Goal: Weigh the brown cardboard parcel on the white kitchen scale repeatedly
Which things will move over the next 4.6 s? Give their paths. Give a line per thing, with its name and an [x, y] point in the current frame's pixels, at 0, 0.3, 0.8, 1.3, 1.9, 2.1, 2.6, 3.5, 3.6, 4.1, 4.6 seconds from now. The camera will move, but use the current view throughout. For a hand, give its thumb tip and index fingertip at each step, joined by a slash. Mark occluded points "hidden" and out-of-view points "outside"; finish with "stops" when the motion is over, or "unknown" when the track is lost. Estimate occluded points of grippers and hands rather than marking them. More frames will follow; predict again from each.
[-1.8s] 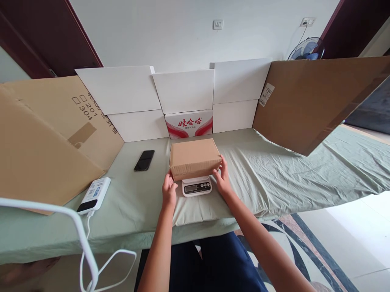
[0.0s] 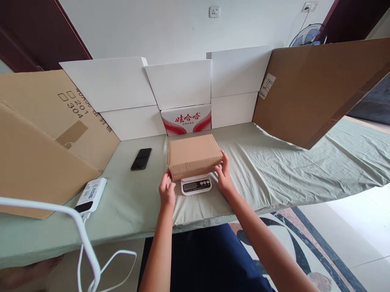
brown cardboard parcel: [194, 156] [194, 156] [191, 135] [191, 141] [190, 142] [190, 142] [190, 142] [190, 142] [190, 142] [191, 142] [193, 157]
left hand: [175, 182]/[171, 167] [167, 178]/[163, 166] [169, 154]/[170, 147] [173, 152]/[174, 149] [160, 152]/[159, 148] [161, 152]/[160, 148] [164, 152]/[164, 149] [170, 150]/[172, 146] [170, 151]/[172, 146] [168, 164]/[168, 152] [162, 182]/[168, 168]
right hand: [216, 165]/[221, 151] [218, 164]/[224, 150] [212, 145]/[217, 131] [207, 144]/[209, 135] [217, 142]/[221, 134] [216, 142]/[219, 135] [214, 142]/[215, 136] [206, 145]/[207, 136] [206, 145]/[207, 136] [211, 156]/[216, 141] [214, 168]/[219, 151]

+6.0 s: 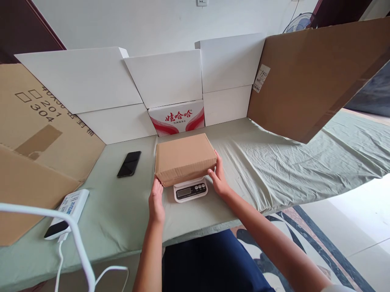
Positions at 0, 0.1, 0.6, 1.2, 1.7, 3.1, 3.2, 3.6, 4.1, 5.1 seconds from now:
brown cardboard parcel: [185, 159] [185, 159] [185, 159] [185, 159] [185, 158] [180, 142] [180, 141] [181, 142] [181, 142] [178, 139]
left hand: [153, 190]/[157, 172] [152, 190]/[155, 172] [149, 191]/[153, 174] [153, 190]/[157, 175] [154, 190]/[156, 174] [155, 155]/[159, 148] [155, 155]/[160, 149] [157, 154]/[161, 149] [156, 154]/[161, 150] [155, 155]/[156, 149]
right hand: [209, 169]/[213, 151] [209, 169]/[214, 151] [215, 165]/[216, 150] [214, 166]/[213, 151] [214, 166]/[216, 150] [200, 143]/[200, 134] [200, 143]/[200, 134] [200, 143]/[200, 134] [199, 143]/[200, 133] [196, 149]/[199, 134]

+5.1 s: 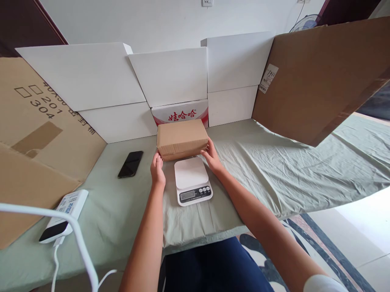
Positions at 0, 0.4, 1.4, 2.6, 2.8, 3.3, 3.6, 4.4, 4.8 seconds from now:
brown cardboard parcel: [182, 140] [188, 154] [189, 160] [183, 132] [181, 133] [185, 140] stops
left hand: [157, 156]/[159, 150] [156, 186]/[158, 171] [158, 190]/[159, 176] [151, 158]/[153, 146] [160, 150]/[160, 146] [164, 154]/[165, 150] stops
right hand: [201, 150]/[204, 135] [212, 170]/[217, 150] [213, 174]/[218, 155] [205, 140]/[218, 120] [201, 141]/[208, 125] [202, 146]/[206, 133] [202, 146]/[207, 134] [203, 148]/[207, 135] [201, 149]/[204, 135]

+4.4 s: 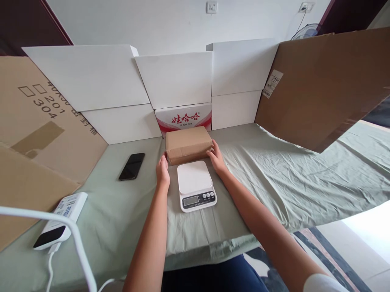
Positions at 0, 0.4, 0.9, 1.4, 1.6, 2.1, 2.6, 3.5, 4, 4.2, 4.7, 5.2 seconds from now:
brown cardboard parcel: [189, 144] [189, 145] [188, 144] [192, 161] [192, 161] [192, 163] [194, 164] [193, 165] [194, 163] [191, 149] [192, 143] [191, 147]
left hand: [163, 156]/[166, 151] [165, 156]/[168, 152] [165, 166]/[164, 156] [162, 188]/[162, 174] [162, 187]/[162, 173] [162, 190]/[162, 175] [162, 190]/[163, 176] [164, 192]/[163, 178] [165, 191]/[166, 178] [162, 175]/[163, 164] [168, 158]/[172, 154] [162, 159]/[165, 155]
right hand: [207, 151]/[211, 138] [205, 153]/[208, 138] [210, 157]/[214, 141] [217, 174]/[220, 155] [217, 174]/[220, 155] [219, 174]/[220, 156] [221, 174]/[220, 157] [220, 175]/[223, 155] [220, 173]/[223, 155] [218, 161]/[222, 144] [210, 149]/[214, 137] [210, 150]/[213, 138]

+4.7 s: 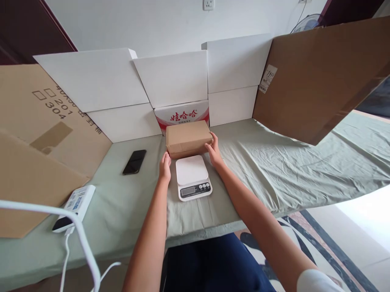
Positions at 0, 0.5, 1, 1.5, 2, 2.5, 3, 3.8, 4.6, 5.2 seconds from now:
brown cardboard parcel: [189, 139] [188, 142] [187, 142] [188, 142] [187, 150] [189, 158] [189, 158] [190, 158] [190, 157] [185, 139]
left hand: [167, 152]/[171, 149] [161, 154]/[164, 151] [164, 153]/[169, 150] [165, 153]/[167, 149] [160, 179]/[160, 166] [161, 184]/[162, 172] [161, 184]/[162, 173] [161, 185]/[161, 172] [162, 184]/[162, 172] [165, 153]/[166, 149]
right hand: [206, 143]/[210, 132] [206, 145]/[210, 133] [203, 147]/[207, 134] [202, 147]/[208, 134] [209, 164]/[217, 144] [211, 171]/[218, 151] [212, 170]/[218, 152] [214, 168]/[220, 152] [213, 167]/[218, 150] [203, 144]/[207, 131]

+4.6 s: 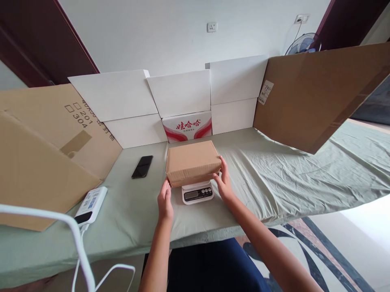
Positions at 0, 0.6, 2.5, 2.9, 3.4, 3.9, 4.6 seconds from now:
brown cardboard parcel: [193, 163] [190, 147] [189, 145] [192, 159] [192, 163] stops
left hand: [168, 187]/[168, 177] [171, 159]/[172, 155] [173, 162]/[172, 154] [172, 187]/[167, 173] [170, 190]/[167, 176] [170, 189]/[167, 176] [168, 189]/[163, 176]
right hand: [214, 173]/[219, 157] [205, 151]/[209, 139] [205, 155]/[211, 141] [213, 175]/[219, 156] [213, 177]/[218, 159] [212, 177]/[218, 159] [218, 173]/[221, 158]

